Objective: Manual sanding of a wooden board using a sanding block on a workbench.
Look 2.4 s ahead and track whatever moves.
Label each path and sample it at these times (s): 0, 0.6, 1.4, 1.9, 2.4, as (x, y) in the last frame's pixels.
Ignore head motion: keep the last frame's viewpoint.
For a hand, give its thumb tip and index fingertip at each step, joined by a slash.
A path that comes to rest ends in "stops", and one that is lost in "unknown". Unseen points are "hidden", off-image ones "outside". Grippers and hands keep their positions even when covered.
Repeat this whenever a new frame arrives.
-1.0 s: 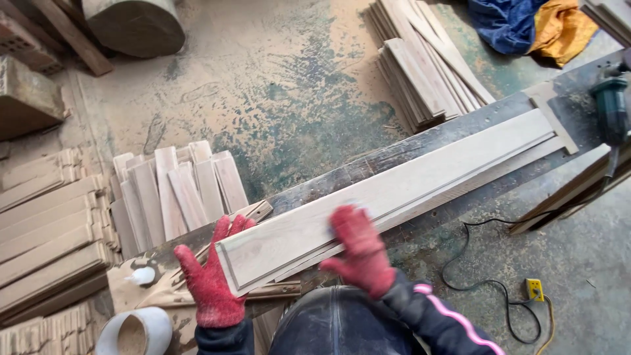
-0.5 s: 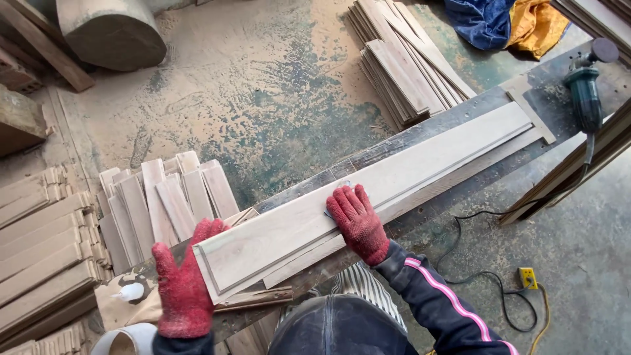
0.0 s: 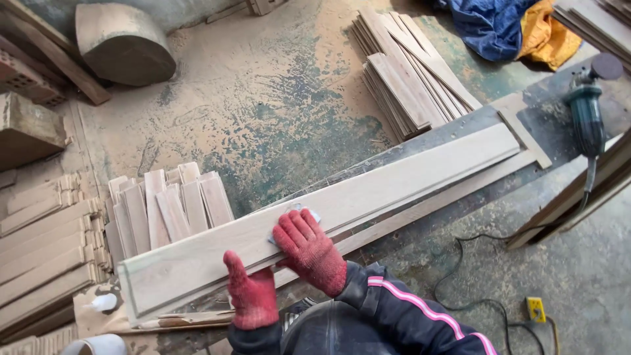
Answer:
long pale grooved wooden board: (325, 210) (349, 200) (323, 209) (351, 202) (340, 203)
small grey sanding pad: (294, 225) (304, 217) (417, 187) (404, 178) (332, 206)
left hand: (254, 255)/(243, 250) (264, 264)/(244, 254) (223, 255)/(233, 251) (260, 280)/(241, 252) (259, 272)/(235, 256)
right hand: (275, 266)/(276, 227) (302, 267)/(286, 226) (396, 214)/(404, 179) (391, 201)/(393, 175) (321, 241)/(316, 205)

